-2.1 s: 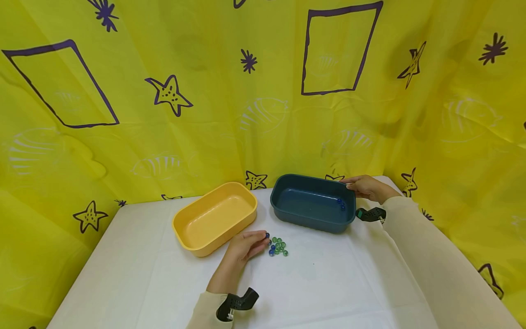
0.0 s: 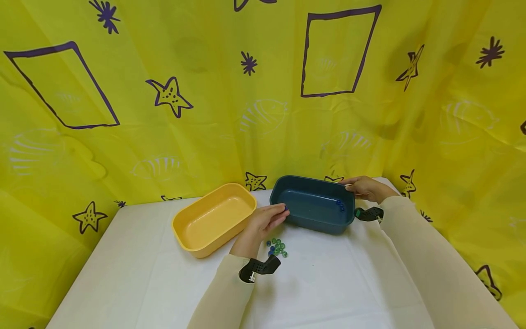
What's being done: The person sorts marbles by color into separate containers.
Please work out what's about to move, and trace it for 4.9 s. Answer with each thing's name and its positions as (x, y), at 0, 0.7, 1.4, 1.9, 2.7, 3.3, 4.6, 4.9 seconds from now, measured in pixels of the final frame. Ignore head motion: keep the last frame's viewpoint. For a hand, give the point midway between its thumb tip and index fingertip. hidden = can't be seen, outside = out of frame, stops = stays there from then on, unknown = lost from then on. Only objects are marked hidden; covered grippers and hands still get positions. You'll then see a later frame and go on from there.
blue marble: (286, 208) (290, 203) (289, 204) (286, 205) (287, 200) (287, 195) stops
left hand: (289, 206) (292, 204) (292, 204) (292, 204) (289, 205) (276, 222) (260, 238) (261, 240)
right hand: (347, 186) (348, 187) (352, 190) (352, 190) (352, 191) (353, 191) (353, 198) (353, 198)

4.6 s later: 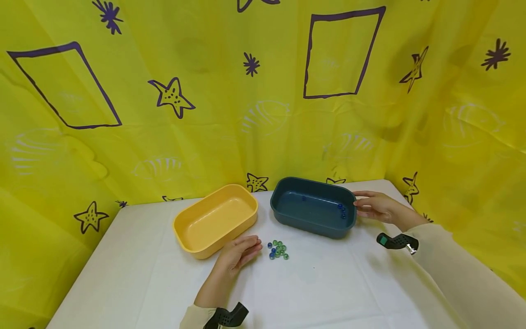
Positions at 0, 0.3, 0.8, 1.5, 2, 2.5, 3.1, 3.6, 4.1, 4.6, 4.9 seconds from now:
blue marble: (270, 245) (270, 245) (270, 245) (270, 244) (270, 243) (269, 242) (271, 235) (279, 223) (283, 213) (286, 207) (286, 206)
left hand: (261, 239) (262, 242) (269, 242) (274, 246) (274, 246) (273, 244) (273, 235) (281, 223) (286, 211) (288, 207) (288, 206)

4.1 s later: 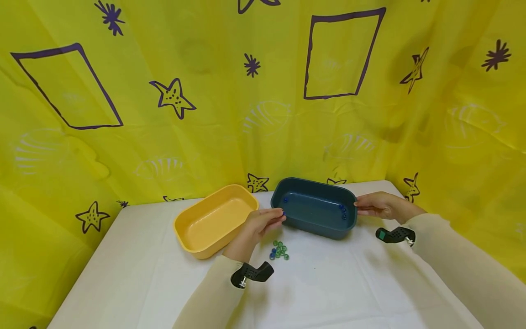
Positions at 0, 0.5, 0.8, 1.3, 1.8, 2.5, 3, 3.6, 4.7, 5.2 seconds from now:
blue marble: (284, 213) (286, 208) (287, 207) hidden hidden (332, 220) stops
left hand: (286, 212) (289, 207) (289, 206) (289, 208) (285, 214) (271, 238) (270, 250) (276, 256) (277, 256) (274, 253)

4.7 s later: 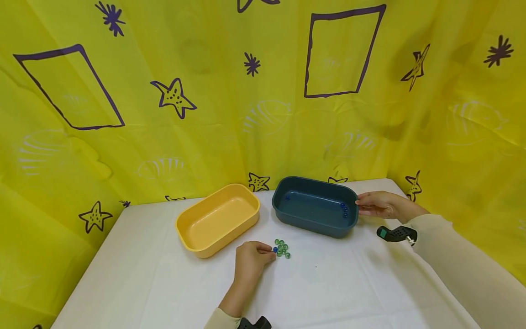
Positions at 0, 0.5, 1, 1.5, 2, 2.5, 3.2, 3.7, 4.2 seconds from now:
blue marble: (273, 254) (271, 250) (271, 244) (274, 235) (281, 220) (285, 211) (285, 208) hidden hidden
left hand: (278, 255) (275, 251) (275, 245) (278, 235) (284, 220) (288, 210) stops

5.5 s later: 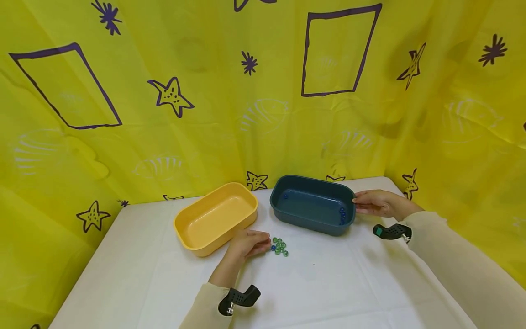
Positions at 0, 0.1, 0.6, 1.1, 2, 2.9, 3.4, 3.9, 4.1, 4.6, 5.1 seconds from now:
blue marble: (273, 248) (273, 248) (273, 248) hidden hidden (273, 245) (272, 239) (275, 230) (277, 225) (282, 213) (286, 207)
left hand: (273, 236) (272, 237) (275, 243) (278, 247) (278, 247) (277, 245) (276, 238) (278, 229) (280, 224) (285, 212) (289, 206)

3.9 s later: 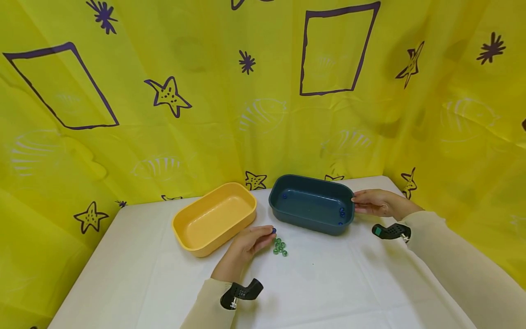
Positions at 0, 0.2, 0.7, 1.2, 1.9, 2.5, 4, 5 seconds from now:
blue marble: (274, 230) (276, 225) (281, 213) (285, 207) (287, 204) (319, 216) hidden hidden
left hand: (276, 229) (279, 223) (284, 212) (288, 205) (289, 203) (288, 203) (253, 199) (207, 200)

